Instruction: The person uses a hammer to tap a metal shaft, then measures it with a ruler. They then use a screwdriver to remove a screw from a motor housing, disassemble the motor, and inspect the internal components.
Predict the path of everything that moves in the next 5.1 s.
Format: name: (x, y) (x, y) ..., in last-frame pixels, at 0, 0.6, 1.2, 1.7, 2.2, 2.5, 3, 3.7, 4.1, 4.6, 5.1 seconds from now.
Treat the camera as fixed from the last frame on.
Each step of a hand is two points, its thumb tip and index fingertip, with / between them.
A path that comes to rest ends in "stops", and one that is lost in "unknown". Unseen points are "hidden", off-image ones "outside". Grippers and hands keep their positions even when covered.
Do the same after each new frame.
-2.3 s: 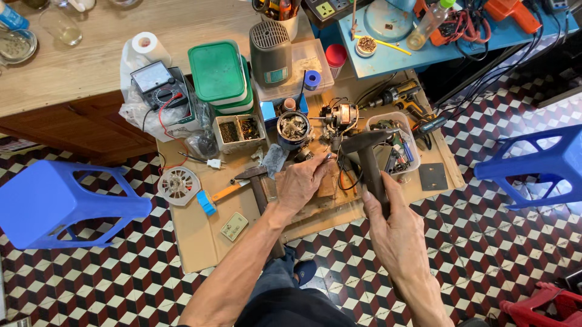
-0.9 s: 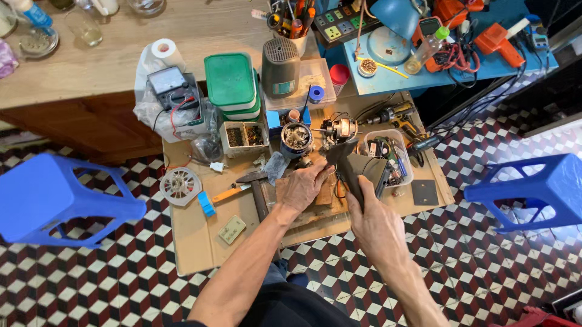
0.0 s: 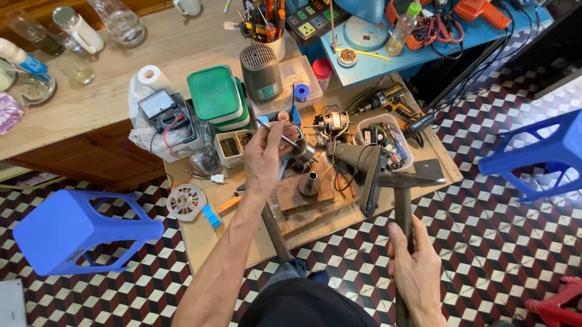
large hammer with dark wooden handle: (403, 213) (397, 230) (375, 236) (270, 216) (259, 220) stops
metal rotor shaft: (291, 144) (292, 161) (268, 162) (184, 220) (229, 192) (249, 182) (254, 193) (254, 170) (252, 148) (221, 178) (247, 168)
left hand: (278, 132)/(289, 130) (264, 153)/(276, 149) (238, 157)/(250, 153) (153, 228)/(166, 220) (200, 195)/(213, 191) (224, 188)/(236, 182) (232, 205)/(242, 196) (235, 181)/(245, 171) (227, 155)/(240, 150) (197, 186)/(211, 180) (218, 176)/(233, 171)
right hand: (392, 227)/(396, 218) (386, 238)/(388, 239) (374, 256)/(381, 241) (279, 223)/(273, 210) (319, 197)/(317, 187) (408, 147)/(408, 149) (413, 106)/(410, 108) (367, 83)/(364, 81) (256, 9)/(255, 5) outside (231, 15)/(224, 7)

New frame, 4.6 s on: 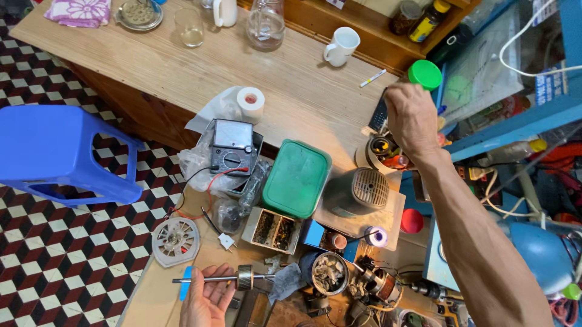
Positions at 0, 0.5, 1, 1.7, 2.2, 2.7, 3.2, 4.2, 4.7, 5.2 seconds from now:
metal rotor shaft: (226, 278) (259, 286) (264, 276) outside outside outside outside outside outside outside
short steel ruler: (369, 132) (370, 128) (469, 152) outside outside outside (347, 315) (337, 310) stops
left hand: (194, 271)/(215, 269) (225, 274)/(244, 275) (232, 267)/(249, 265) outside outside outside outside (159, 316)/(179, 317) (138, 324)/(162, 323) outside
right hand: (386, 99)/(387, 97) (373, 132)/(372, 119) (473, 170)/(465, 163) outside outside outside outside outside outside outside

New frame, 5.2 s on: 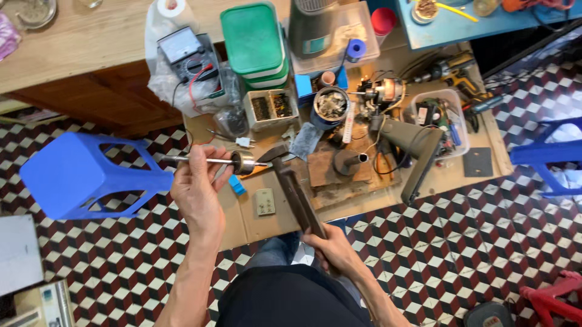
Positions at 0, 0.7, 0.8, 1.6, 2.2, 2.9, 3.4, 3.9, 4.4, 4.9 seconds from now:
large hammer with dark wooden handle: (296, 200) (435, 254) (431, 253) (452, 241) (459, 247) (457, 189) (427, 176) (422, 171) (520, 202) outside
metal rotor shaft: (223, 162) (365, 138) (367, 144) (366, 155) (366, 155) (381, 147) stops
left hand: (196, 153)/(212, 153) (382, 136)/(379, 133) (382, 141)/(380, 137) (322, 193)/(316, 192) (322, 176)/(324, 180) (394, 157)/(398, 133) (387, 156)/(386, 149) stops
right hand: (305, 237)/(308, 240) (415, 251)/(416, 239) (412, 251)/(414, 238) (432, 245)/(433, 236) (438, 250)/(441, 249) (440, 212)/(446, 199) (421, 202)/(438, 179) (419, 197)/(434, 174) (476, 200)/(507, 171) (564, 222)/outside

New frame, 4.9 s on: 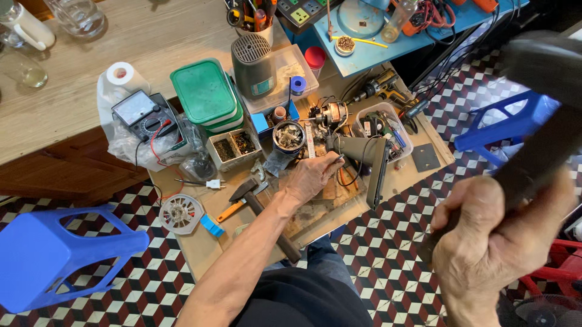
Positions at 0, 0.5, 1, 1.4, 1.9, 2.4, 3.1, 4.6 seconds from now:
large hammer with dark wooden handle: (537, 154) (419, 190) (300, 215) (290, 194) stops
metal rotor shaft: (335, 162) (330, 159) (242, 174) (232, 194) (256, 162) (270, 147) (293, 130) (291, 133)
short steel ruler: (310, 142) (310, 142) (310, 142) (310, 142) (306, 144) (306, 140) (342, 120) (334, 127)
left hand: (341, 164)/(335, 162) (340, 162)/(337, 158) (218, 163)/(226, 160) (209, 191)/(217, 187) (232, 160)/(239, 157) (248, 146)/(254, 144) (272, 121)/(278, 121) (268, 124)/(274, 126)
right hand: (457, 187)/(491, 153) (406, 209)/(420, 191) (309, 229)/(310, 215) (308, 187)/(312, 192) (307, 139)/(312, 142) (302, 137)/(309, 142) (359, 119)/(357, 120) (350, 126)/(348, 126)

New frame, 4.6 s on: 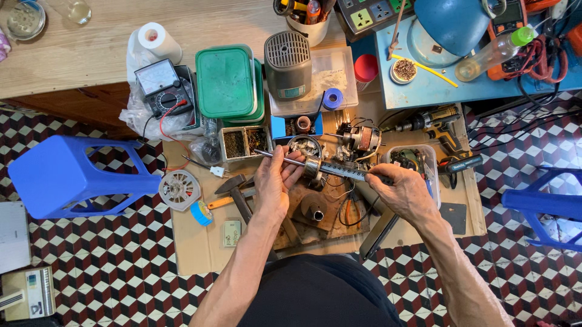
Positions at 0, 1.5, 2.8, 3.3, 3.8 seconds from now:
large hammer with dark wooden handle: (288, 227) (288, 227) (270, 200) (269, 207) (307, 267)
metal rotor shaft: (302, 163) (298, 162) (221, 187) (203, 189) (216, 192)
short steel ruler: (353, 174) (348, 172) (336, 170) stops
left hand: (278, 150)/(286, 151) (274, 149)/(282, 149) (195, 179)/(203, 176) (173, 177)/(188, 175) (191, 177)/(204, 175)
right hand: (371, 180)/(370, 176) (365, 176)/(366, 170) (266, 223)/(272, 205) (261, 217)/(271, 201) (289, 279)/(302, 283)

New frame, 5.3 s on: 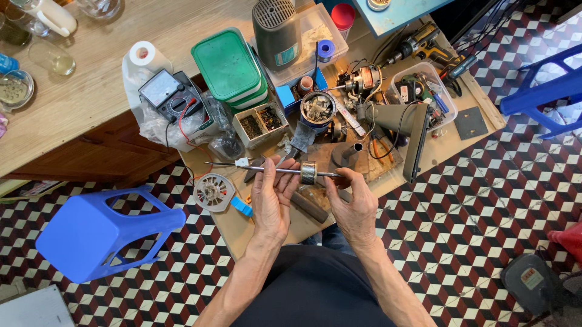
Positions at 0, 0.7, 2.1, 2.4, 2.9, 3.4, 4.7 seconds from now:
large hammer with dark wooden handle: (342, 193) (342, 193) hidden hidden hidden (336, 189) (310, 132)
metal rotor shaft: (293, 172) (296, 174) (305, 172) (307, 173) (313, 175) (290, 170) hidden
left hand: (267, 165)/(277, 160) (270, 168)/(279, 163) (282, 157)/(292, 159) (284, 160)/(295, 159) (296, 164)/(300, 167) (274, 157)/(280, 158) (351, 95)/(345, 97)
right hand: (327, 180)/(340, 170) (329, 182)/(342, 174) (339, 187)/(335, 181) (341, 190)/(337, 182) (336, 191)/(333, 187) (360, 199)/(358, 191) (376, 66)/(375, 70)

